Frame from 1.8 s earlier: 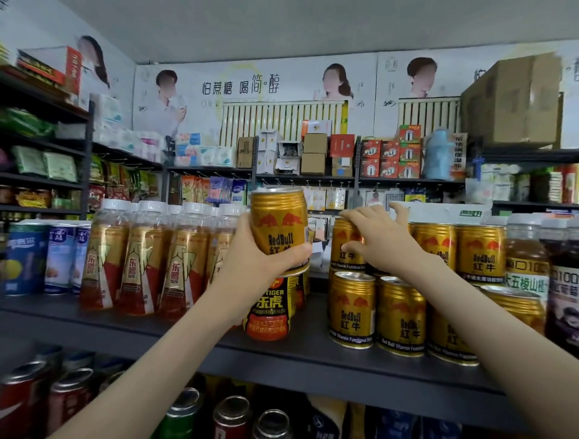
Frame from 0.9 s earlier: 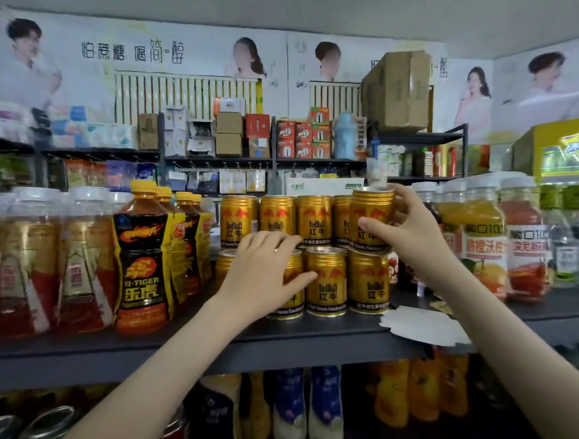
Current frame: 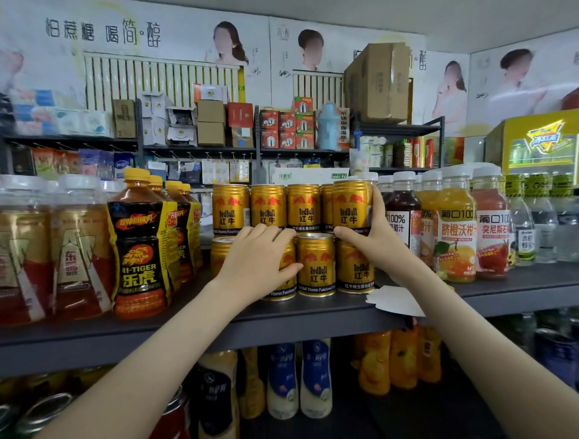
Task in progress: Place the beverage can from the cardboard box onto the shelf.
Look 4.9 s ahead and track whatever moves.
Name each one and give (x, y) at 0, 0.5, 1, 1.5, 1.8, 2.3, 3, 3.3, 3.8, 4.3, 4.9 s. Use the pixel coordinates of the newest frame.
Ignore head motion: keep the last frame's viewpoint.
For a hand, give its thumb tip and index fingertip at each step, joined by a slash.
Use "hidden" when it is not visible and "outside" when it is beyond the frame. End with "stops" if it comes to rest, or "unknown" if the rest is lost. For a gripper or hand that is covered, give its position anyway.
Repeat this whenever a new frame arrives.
left hand: (296, 268)/(286, 238) (300, 259)/(286, 231) outside unknown
right hand: (335, 227)/(367, 181) (350, 233)/(388, 192) outside unknown

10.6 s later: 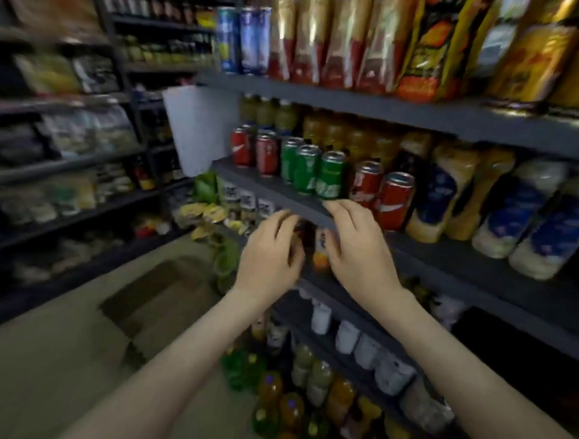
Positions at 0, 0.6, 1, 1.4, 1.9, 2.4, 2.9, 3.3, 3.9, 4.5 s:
gold Red Bull can: hidden hidden hidden (139, 344) (139, 344) (142, 344) (130, 319) (91, 232) (92, 132) (196, 52)
left hand: (301, 243)/(296, 219) (50, 317)/(47, 301) (39, 299)/(38, 289) (51, 285)/(51, 278) (113, 324)/(105, 319) (118, 324)/(114, 323) (113, 318)/(110, 319) (92, 232)/(88, 231) (86, 128)/(107, 133) (181, 35)/(205, 33)
right hand: (331, 234)/(329, 205) (89, 277)/(85, 260) (103, 269)/(101, 255) (107, 257)/(101, 248) (138, 330)/(129, 322) (140, 341)/(140, 333) (129, 324)/(127, 316) (88, 240)/(90, 227) (69, 128)/(91, 119) (167, 59)/(199, 13)

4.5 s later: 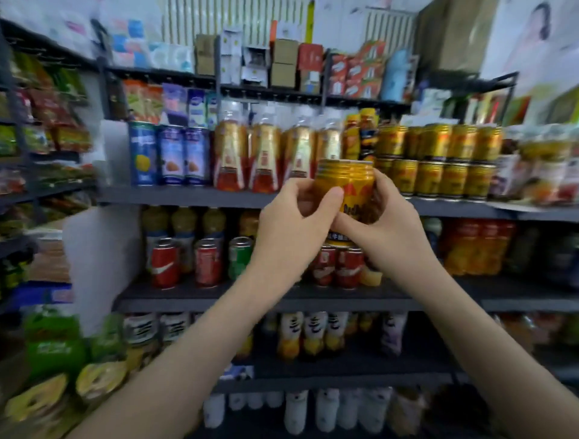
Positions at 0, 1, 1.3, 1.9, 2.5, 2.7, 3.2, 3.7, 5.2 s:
gold Red Bull can: (345, 199) (407, 139) stops
left hand: (342, 188)/(328, 180) (427, 131)/(398, 123) (431, 133)/(395, 126) (425, 173)/(423, 129) (422, 172)/(419, 129) (438, 171)/(434, 130) (458, 190)/(467, 150) (456, 187)/(465, 152) (328, 189)/(329, 146)
right hand: (322, 208)/(340, 169) (466, 176)/(477, 143) (450, 177)/(462, 142) (424, 201)/(440, 152) (419, 201)/(435, 153) (439, 190)/(459, 146) (470, 189)/(499, 144) (470, 188)/(496, 143) (348, 173)/(384, 134)

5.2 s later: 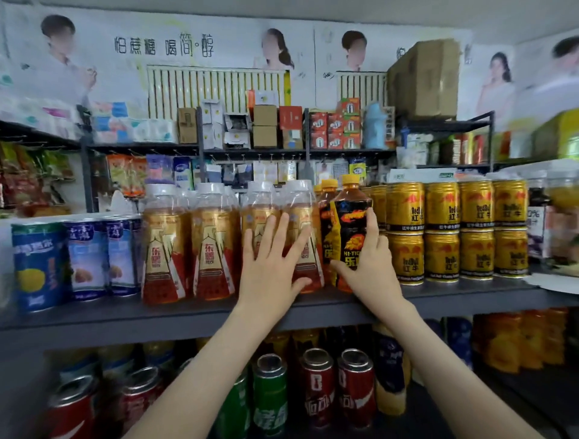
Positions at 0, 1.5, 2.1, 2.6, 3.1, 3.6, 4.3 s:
left hand: (306, 283)/(300, 226) (258, 280)/(251, 222) (264, 277)/(258, 226) (183, 268)/(168, 226) (183, 277)/(166, 222) (184, 275)/(167, 223) (175, 282)/(158, 225)
right hand: (331, 259)/(372, 205) (287, 273)/(292, 220) (289, 281)/(296, 230) (310, 272)/(328, 221) (195, 283)/(207, 226) (197, 281)/(200, 224) (191, 283)/(194, 225)

